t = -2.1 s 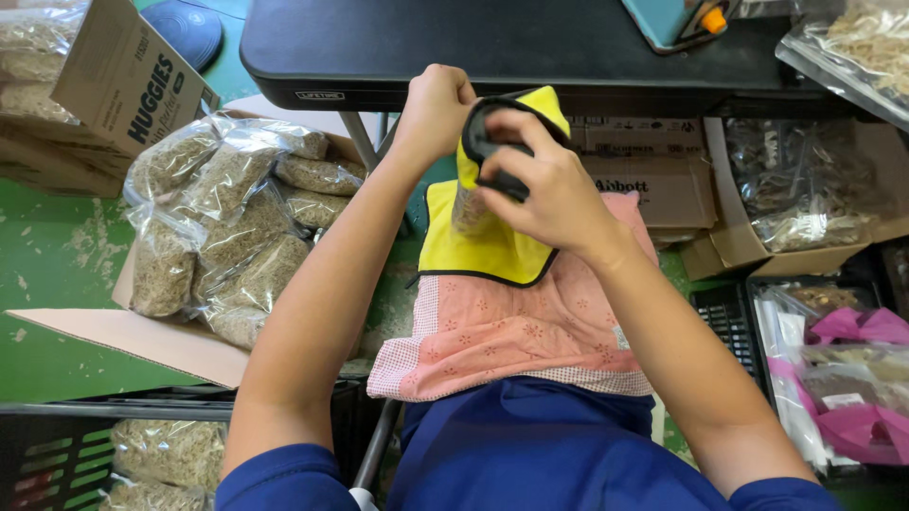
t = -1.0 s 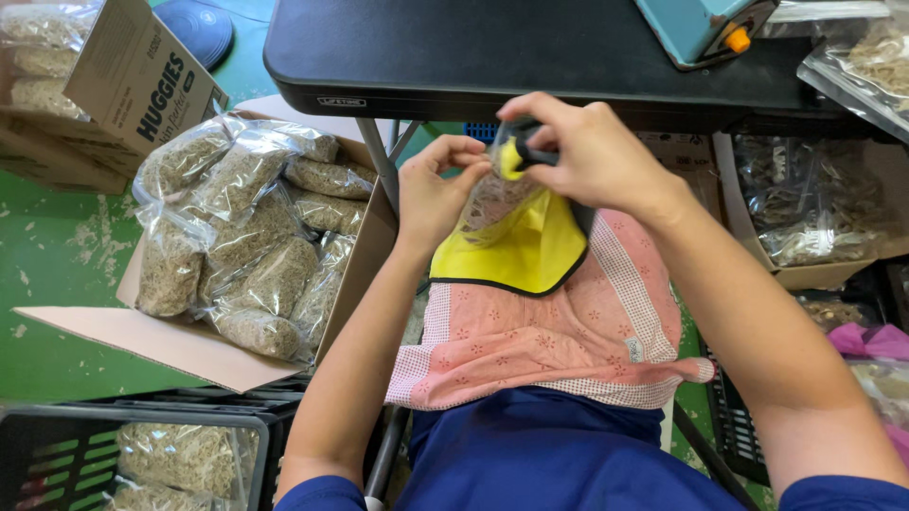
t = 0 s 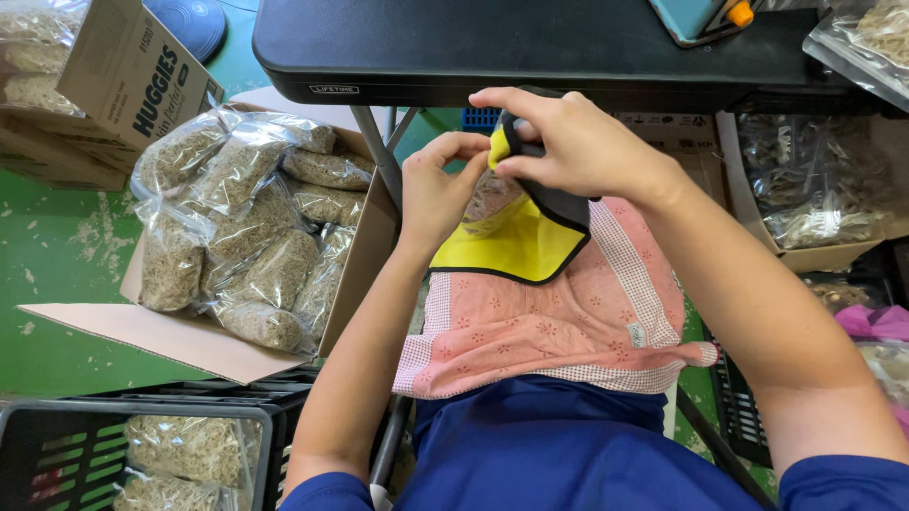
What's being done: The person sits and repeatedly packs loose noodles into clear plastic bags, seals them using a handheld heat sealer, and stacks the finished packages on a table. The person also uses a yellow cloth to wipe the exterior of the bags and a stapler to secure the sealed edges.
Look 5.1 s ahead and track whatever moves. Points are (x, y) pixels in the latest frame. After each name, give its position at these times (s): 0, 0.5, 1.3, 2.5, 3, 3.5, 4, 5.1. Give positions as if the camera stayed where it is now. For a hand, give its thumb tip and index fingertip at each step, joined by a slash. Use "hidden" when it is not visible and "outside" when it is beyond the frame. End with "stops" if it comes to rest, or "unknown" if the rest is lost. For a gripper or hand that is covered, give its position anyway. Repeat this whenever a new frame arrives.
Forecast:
clear bag of noodles: (490, 199) (497, 195) (476, 192) (500, 218) (501, 195) (494, 188) (503, 192) (503, 184)
yellow and gray cloth: (528, 234) (531, 234) (547, 239) (533, 229) (538, 237) (544, 237) (556, 231) (577, 243)
left hand: (487, 154)/(487, 143) (493, 154)/(492, 140) (456, 95)/(456, 96) (504, 165)/(506, 142) (487, 167)/(484, 152) (461, 171)/(458, 159) (455, 174)/(453, 164) (469, 175)/(469, 163)
right hand: (503, 175)/(477, 99) (506, 157)/(487, 113) (537, 207)/(511, 152) (512, 137)/(519, 107) (542, 156)/(510, 116) (563, 174)/(516, 140) (615, 156)/(569, 116) (580, 100)/(586, 118)

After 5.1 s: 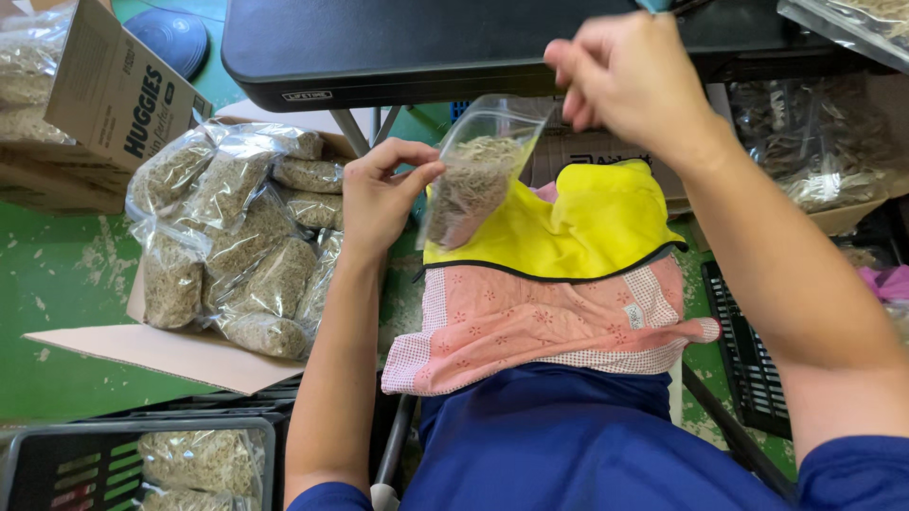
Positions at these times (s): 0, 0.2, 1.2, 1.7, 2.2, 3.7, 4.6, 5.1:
clear bag of noodles: (479, 173) (420, 205) (459, 242) (459, 242) (456, 244) (461, 233) (462, 246) (459, 260)
left hand: (443, 167)/(442, 155) (487, 225)/(499, 204) (487, 300)/(503, 226) (489, 298)/(509, 244) (485, 281)/(504, 233) (494, 281)/(503, 217) (493, 282)/(502, 220) (496, 286)/(495, 227)
right hand: (548, 80)/(557, 97) (507, 158)/(502, 179) (504, 223)/(502, 200) (421, 274)/(431, 249) (427, 264)/(432, 245) (515, 227)/(519, 225) (473, 201)/(481, 198) (487, 223)/(489, 226)

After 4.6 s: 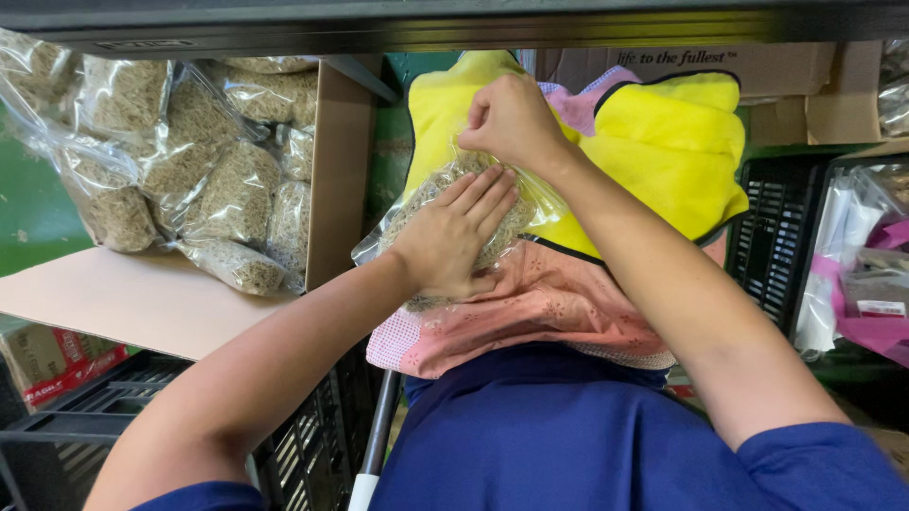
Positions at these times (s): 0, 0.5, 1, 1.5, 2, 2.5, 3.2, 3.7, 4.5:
clear bag of noodles: (452, 213) (447, 244) (542, 177) outside outside outside outside outside outside
left hand: (493, 278)/(511, 186) (498, 295)/(500, 213) (343, 223)/(370, 117) outside outside outside outside outside outside
right hand: (467, 134)/(479, 126) (487, 173)/(489, 173) (758, 74)/(742, 89) unknown

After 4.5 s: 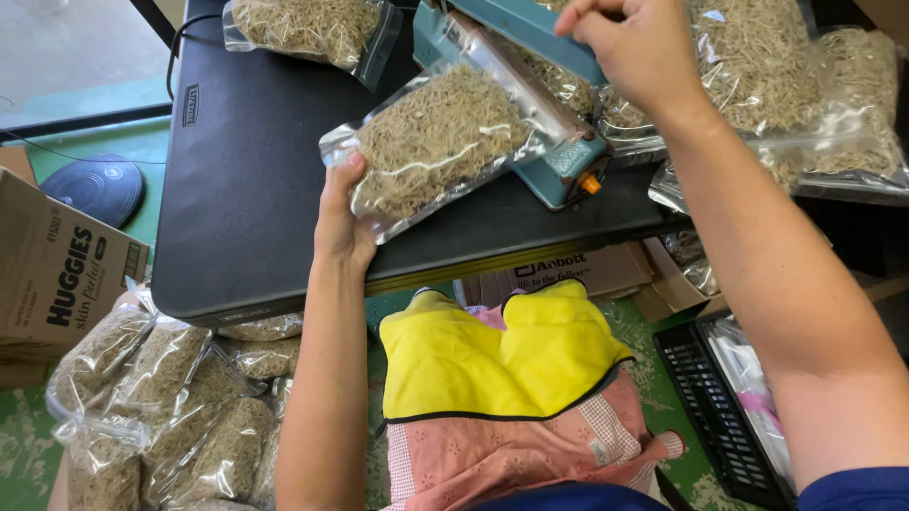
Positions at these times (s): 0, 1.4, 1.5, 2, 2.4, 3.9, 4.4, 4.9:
clear bag of noodles: (438, 142) (845, 70) (845, 70) hidden hidden hidden hidden hidden
clear bag of noodles: (308, 28) (308, 28) (308, 28) (308, 28) (292, 30) (378, 509) outside outside
teal heat sealer: (514, 85) (516, 374) stops
left hand: (356, 158)/(362, 138) (490, 178)/(504, 167) (468, 173)/(474, 161) (389, 161)/(354, 127) (372, 137)/(333, 100) (359, 336)/(373, 333) (384, 333)/(380, 338) (372, 291)/(359, 300)
right hand: (573, 23)/(564, 33) (801, 133)/(778, 156) (696, 160)/(680, 173) (379, 96)/(398, 75) (373, 72)/(385, 55) (428, 370)/(409, 319) (396, 366)/(398, 351) (415, 385)/(428, 367)

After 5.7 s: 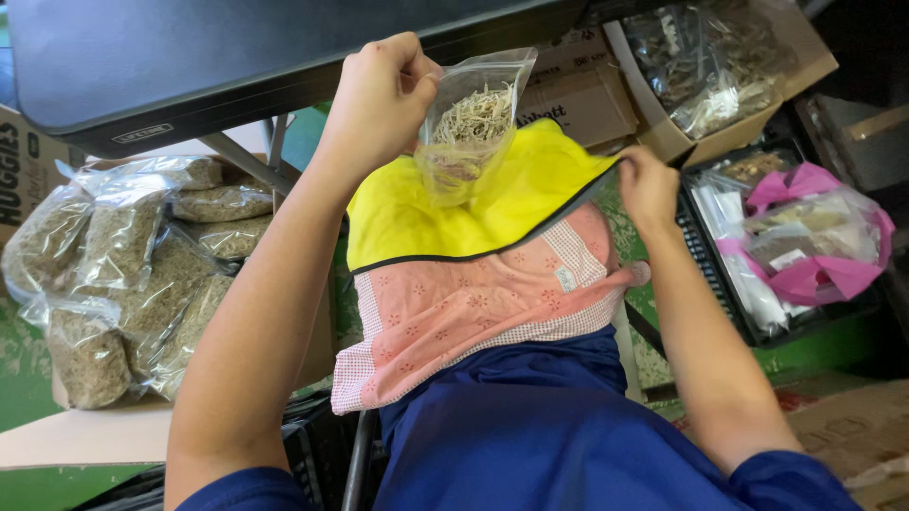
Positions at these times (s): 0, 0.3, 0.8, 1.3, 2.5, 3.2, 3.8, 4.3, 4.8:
clear bag of noodles: (470, 131) (406, 138) (348, 162) (348, 204) (348, 216) (340, 221) (333, 183) (375, 194) (353, 225)
yellow and gray cloth: (476, 206) (476, 186) (393, 219) (403, 221) (404, 231) (400, 229) (397, 229) (394, 274) (400, 218)
left hand: (431, 73)/(419, 84) (369, 88)/(362, 103) (304, 97)/(312, 114) (341, 157)/(335, 135) (354, 158)/(344, 140) (342, 147)/(339, 137) (285, 130)/(288, 135) (398, 94)/(395, 99) (352, 143)/(364, 139)
right hand: (625, 161)/(624, 150) (567, 107)/(569, 94) (329, 161)/(312, 141) (346, 146)/(317, 107) (341, 155)/(288, 101) (365, 153)/(296, 97) (368, 158)/(304, 106) (388, 275)/(324, 255) (361, 144)/(328, 80)

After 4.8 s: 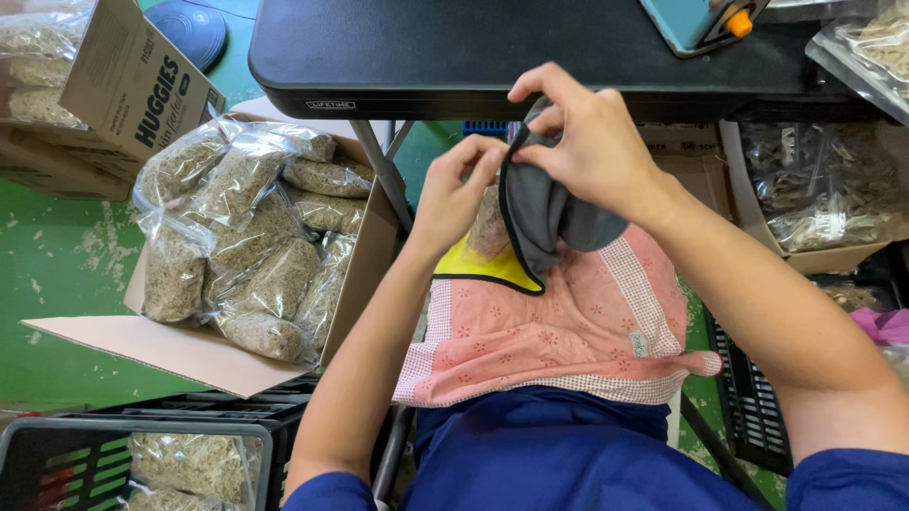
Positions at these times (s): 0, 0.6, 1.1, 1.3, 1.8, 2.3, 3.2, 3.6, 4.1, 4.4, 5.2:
clear bag of noodles: (489, 220) (493, 206) (491, 202) (494, 203) (505, 184) (473, 261) (490, 262) (482, 257) (483, 255) (479, 260) (478, 262)
yellow and gray cloth: (523, 227) (523, 236) (530, 249) (533, 251) (582, 217) (563, 210) stops
left hand: (498, 153)/(507, 152) (490, 170)/(485, 159) (442, 166)/(438, 160) (442, 170)/(438, 165) (465, 168)/(462, 161) (559, 284)/(571, 259) (498, 322)/(523, 260) (501, 312)/(521, 263) (504, 300)/(514, 253) (502, 301)/(513, 237) (502, 302)/(512, 239)
right hand: (519, 154)/(520, 94) (525, 168)/(501, 109) (570, 192)/(523, 160) (574, 200)/(530, 165) (673, 200)/(648, 112) (522, 226)/(520, 231) (430, 279)/(436, 271) (435, 281)/(446, 259) (454, 256)/(451, 246) (543, 251)/(541, 247) (539, 257)/(539, 256)

